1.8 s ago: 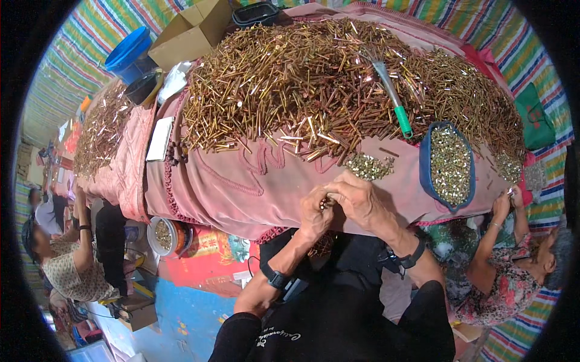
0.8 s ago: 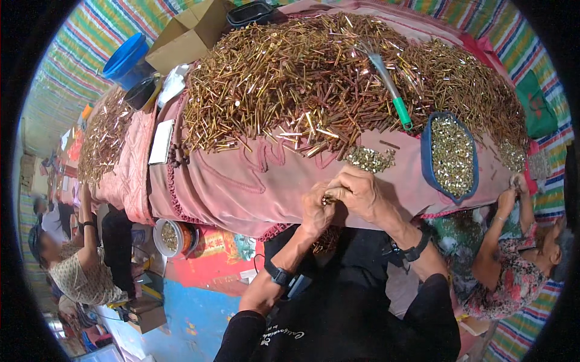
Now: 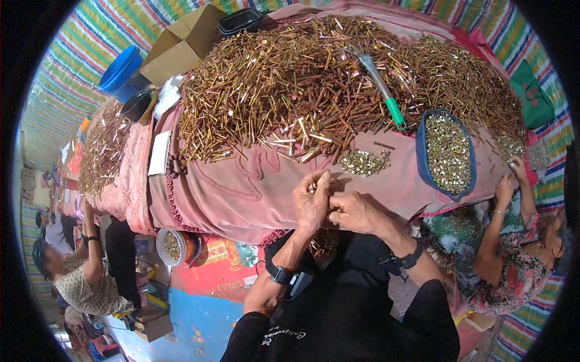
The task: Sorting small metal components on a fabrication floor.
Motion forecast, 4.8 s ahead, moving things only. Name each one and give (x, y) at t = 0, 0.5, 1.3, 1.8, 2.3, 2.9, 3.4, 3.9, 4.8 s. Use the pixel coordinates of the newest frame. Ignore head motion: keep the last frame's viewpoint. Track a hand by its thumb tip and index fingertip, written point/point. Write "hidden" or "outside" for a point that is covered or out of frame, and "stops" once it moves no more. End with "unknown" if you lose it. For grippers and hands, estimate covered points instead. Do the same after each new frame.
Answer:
bunch of small brass tubes: (313, 188) (319, 188) (328, 189) (330, 188) (323, 194) (326, 191) (329, 191) (329, 190) (334, 191)
single copper-colored tube: (384, 145) (384, 145) (363, 152) (345, 169) hidden hidden hidden hidden hidden
left hand: (327, 175)/(327, 171) (334, 186)/(336, 179) (335, 186)/(335, 172) (334, 192)/(333, 177) (327, 194)/(330, 179) (333, 188)/(331, 174) (334, 188)/(334, 177) (335, 188)/(335, 177) (337, 190)/(338, 180)
right hand: (333, 215)/(330, 207) (336, 203)/(332, 198) (355, 156)/(356, 149) (338, 177)/(340, 166) (338, 187)/(335, 180) (381, 155)/(387, 155) (380, 157)/(386, 154) (378, 155)/(384, 152) (357, 182)/(347, 179)

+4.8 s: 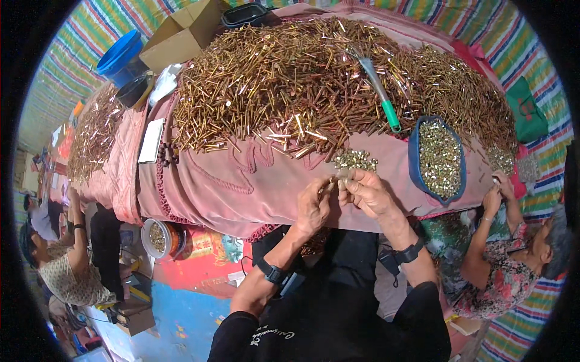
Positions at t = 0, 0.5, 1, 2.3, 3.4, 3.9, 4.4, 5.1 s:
right hand: (350, 180)/(340, 177) (337, 180)/(333, 173) (333, 186)/(337, 178) (342, 189)/(346, 190) (337, 168)/(340, 164) (347, 177)/(346, 169) (369, 155)/(369, 152) (352, 169)/(345, 169)

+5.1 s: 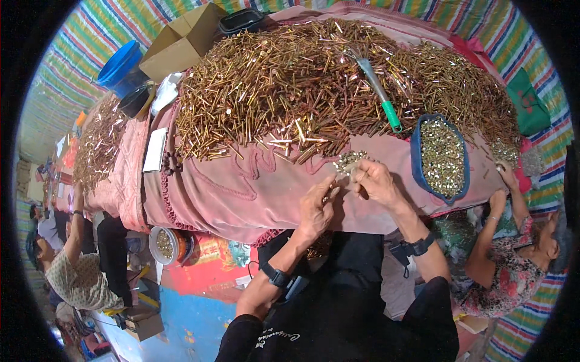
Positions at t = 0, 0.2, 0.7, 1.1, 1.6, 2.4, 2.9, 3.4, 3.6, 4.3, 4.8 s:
bunch of small brass tubes: (328, 194) (328, 194) (327, 197) (326, 198) (327, 198) (327, 198) (326, 199) (314, 184) (314, 197) (321, 188) (320, 189)
left hand: (333, 190)/(334, 175) (331, 192)/(334, 176) (331, 197)/(335, 192) (328, 199)/(336, 190) (336, 197)/(339, 188) (333, 195)/(336, 191) (332, 196)/(335, 190) (325, 178)/(323, 167) (325, 193)/(324, 180) (335, 184)/(323, 174) (329, 181)/(332, 178)
right hand: (353, 172)/(346, 172) (343, 180)/(336, 177) (336, 191)/(330, 185) (332, 194)/(335, 186) (335, 196)/(333, 185) (330, 197)/(338, 189) (336, 184)/(343, 185) (333, 213)/(332, 208) (331, 206)/(327, 200) (343, 147)/(355, 144) (345, 147)/(350, 143)

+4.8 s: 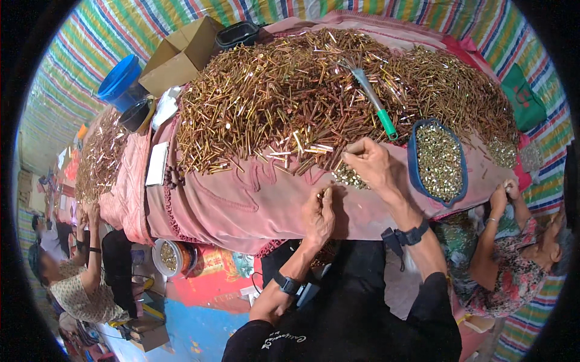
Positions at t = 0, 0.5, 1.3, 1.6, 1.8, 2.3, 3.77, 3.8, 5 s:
left hand: (329, 190)/(332, 187) (327, 198)/(325, 185) (325, 206)/(323, 190) (327, 203)/(328, 189) (327, 203)/(328, 189) (329, 204)/(329, 192) (325, 209)/(328, 200) (324, 210)/(328, 201) (331, 203)/(332, 195)
right hand: (344, 156)/(348, 153) (329, 187)/(332, 182) (331, 199)/(326, 183) (351, 163)/(350, 153) (351, 162)/(352, 160) (339, 188)/(337, 184) (328, 202)/(337, 198) (328, 203)/(337, 198) (373, 150)/(373, 141)

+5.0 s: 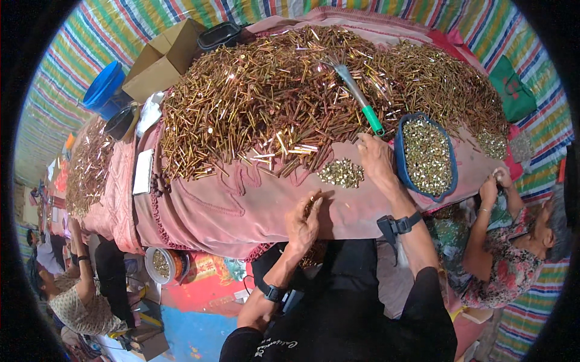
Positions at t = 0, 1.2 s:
right hand: (359, 147)/(359, 138) (335, 179)/(336, 154)

